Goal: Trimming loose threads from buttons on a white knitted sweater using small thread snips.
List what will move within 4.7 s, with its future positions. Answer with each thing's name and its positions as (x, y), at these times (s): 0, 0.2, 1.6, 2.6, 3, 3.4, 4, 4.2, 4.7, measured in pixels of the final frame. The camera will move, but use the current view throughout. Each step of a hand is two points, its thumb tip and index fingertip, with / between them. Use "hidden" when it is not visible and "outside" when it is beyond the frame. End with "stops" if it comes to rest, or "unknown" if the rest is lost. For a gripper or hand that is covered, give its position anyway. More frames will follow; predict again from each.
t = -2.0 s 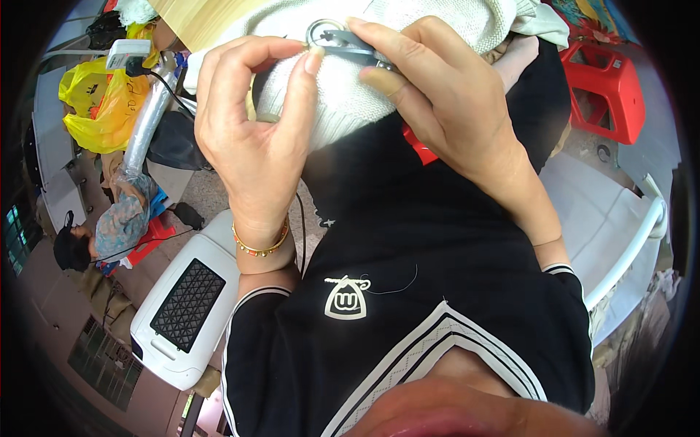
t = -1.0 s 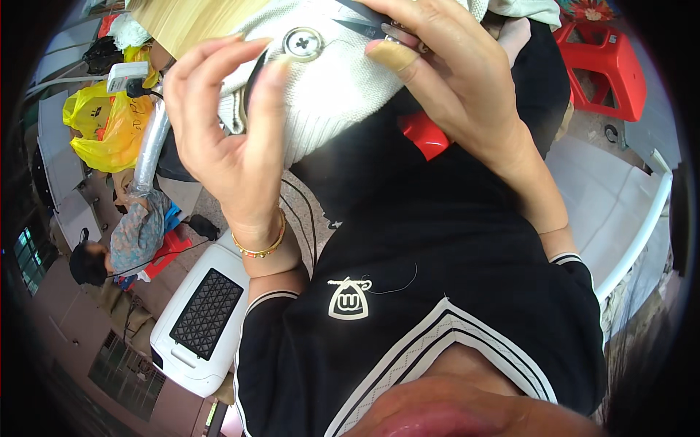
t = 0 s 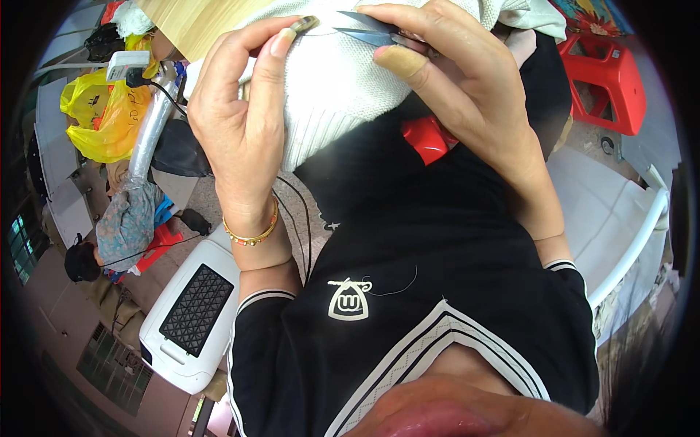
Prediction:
small metal thread snips: (383, 32) (376, 19) (344, 25) (354, 69) (360, 62) (352, 57) (341, 72) (337, 63) (334, 64)
white knitted buttoned sweater: (334, 82) (331, 79) (321, 93) (323, 96) (333, 93) (327, 100) (312, 98) (311, 90) (309, 86)
left hand: (283, 37)/(289, 22) (276, 39)/(282, 24) (241, 55)/(244, 26) (303, 100)/(284, 63) (296, 99)/(282, 74) (284, 82)/(275, 72) (272, 62)/(262, 59) (274, 63)/(266, 58) (275, 69)/(258, 62)
right hand: (387, 60)/(370, 3) (387, 45)/outside (365, 45)/outside (353, 106)/(332, 59) (335, 106)/(317, 53) (322, 82)/(308, 51) (355, 101)/(337, 36) (357, 85)/(342, 29) (353, 81)/(345, 35)

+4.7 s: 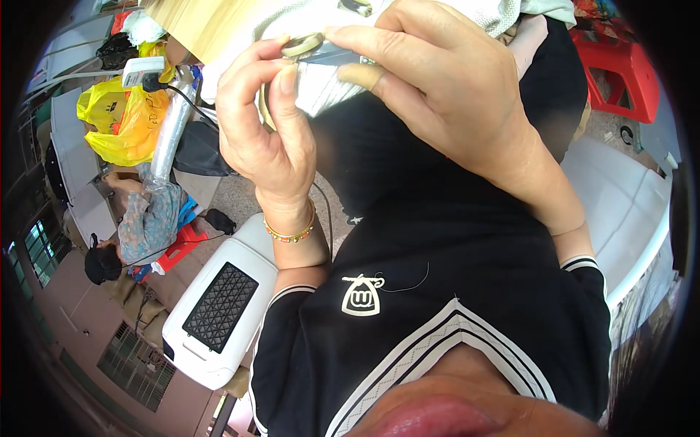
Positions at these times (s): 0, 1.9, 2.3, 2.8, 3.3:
small metal thread snips: (345, 55) hidden (576, 58) (567, 77) (502, 47)
white knitted buttoned sweater: (323, 79) (327, 51) (351, 7) (351, 57) (347, 64)
left hand: (289, 64)/(271, 59) (126, 157)/(107, 158) (183, 129)/(171, 135) (205, 134)/(192, 150) (259, 130)/(243, 119)

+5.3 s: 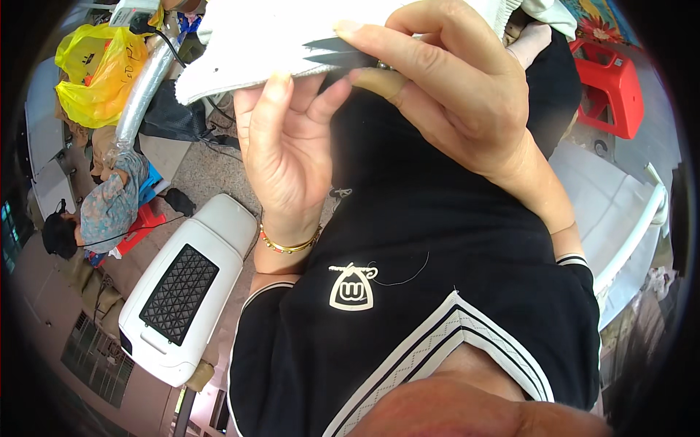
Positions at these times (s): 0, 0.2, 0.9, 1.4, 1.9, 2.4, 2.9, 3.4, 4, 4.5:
small metal thread snips: (350, 55) (352, 55) (500, 38) (516, 33) (522, 31) hidden hidden hidden (578, 110) (571, 126)
white knitted buttoned sweater: (279, 33) (282, 34) (332, 29) (372, 27) outside outside hidden hidden hidden hidden
left hand: (257, 92)/(269, 46) (255, 95)/(264, 41) (225, 86)/(229, 56) (218, 78)/(232, 57) (105, 112)/(116, 62) (374, 8)/outside unknown
right hand: (370, 85)/(351, 15) (375, 85)/(355, 19) (450, 43)/outside (522, 37)/(528, 13) (508, 24)/(511, 15) outside unknown

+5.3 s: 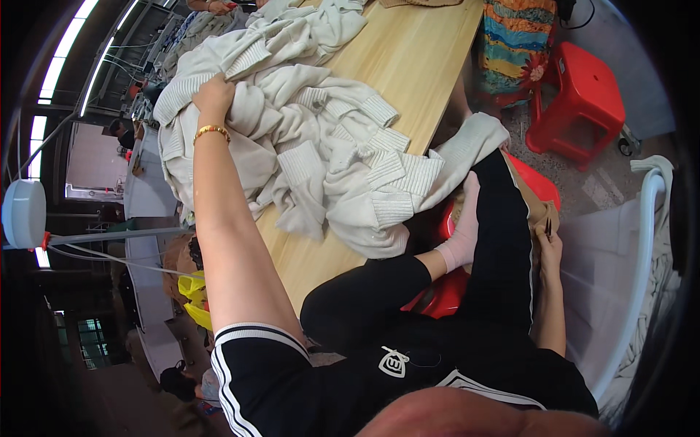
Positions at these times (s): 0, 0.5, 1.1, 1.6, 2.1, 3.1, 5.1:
small metal thread snips: (548, 231) (551, 209) (499, 213) (514, 225) (475, 212) (398, 248) hidden
white knitted buttoned sweater: (246, 109) (245, 144) (322, 245) (341, 257) (331, 251) (322, 325) (336, 318)
left hand: (229, 85)/(220, 83) (250, 258)/(236, 261) (315, 400)/(314, 389) (288, 189)/(266, 174) (190, 231)/(174, 218) (234, 409)/(217, 356) (275, 363)/(282, 350)
right hand: (538, 227)/(534, 229) (536, 206)/(532, 206) (482, 214)/(481, 215) (498, 225)/(494, 223) (458, 215)/(456, 196) (374, 254)/(362, 224) (362, 207)/(391, 208)

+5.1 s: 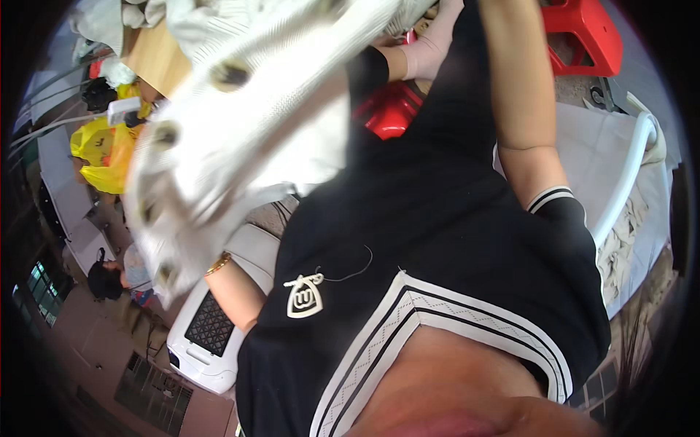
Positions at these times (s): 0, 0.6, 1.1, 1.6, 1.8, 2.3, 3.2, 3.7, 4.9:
white knitted buttoned sweater: (257, 126) (315, 67) (326, 60) (327, 58) (322, 54) (328, 51) (321, 52) (315, 57) (286, 87)
left hand: (181, 202)/(188, 181) outside outside outside outside outside outside outside (256, 25)/(254, 9)
right hand: outside outside outside outside (387, 5)/outside outside outside outside (333, 5)/outside

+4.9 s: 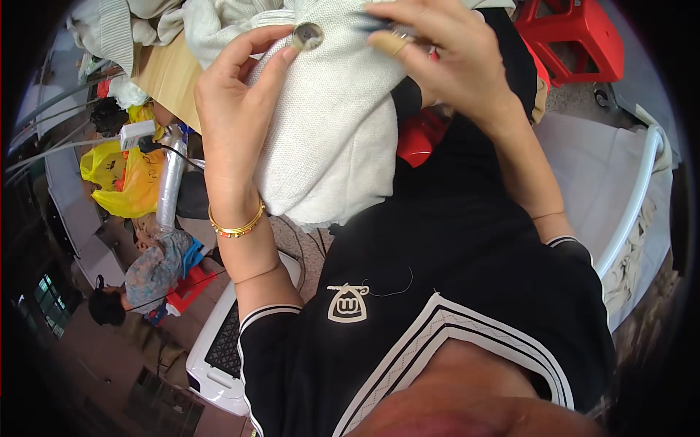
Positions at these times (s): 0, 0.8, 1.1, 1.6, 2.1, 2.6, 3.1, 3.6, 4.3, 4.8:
small metal thread snips: (388, 27) (345, 34) (349, 48) (337, 38) (327, 21) (313, 25) (312, 29) (379, 13) (270, 94) (282, 82)
white knitted buttoned sweater: (328, 120) (326, 124) (322, 128) (326, 121) (325, 118) (326, 118) (327, 121) (299, 144) (293, 153) (297, 155)
left hand: (293, 49)/(289, 30) (287, 37)/(286, 29) (281, 34)/(283, 25) (280, 33)/(284, 28) (266, 33)/(269, 25) (271, 33)/(273, 23) (275, 28)/(271, 25) (179, 96)/(186, 81) (238, 104)/(237, 96) (220, 109)/(223, 94)
right hand: (385, 34)/outside (342, 40)/(335, 10) (335, 57)/(325, 21) (337, 43)/(334, 14) (330, 37)/(322, 4) (339, 38)/(336, 11) (344, 38)/(330, 12) (373, 26)/outside (277, 104)/(252, 84) (277, 96)/(260, 69)

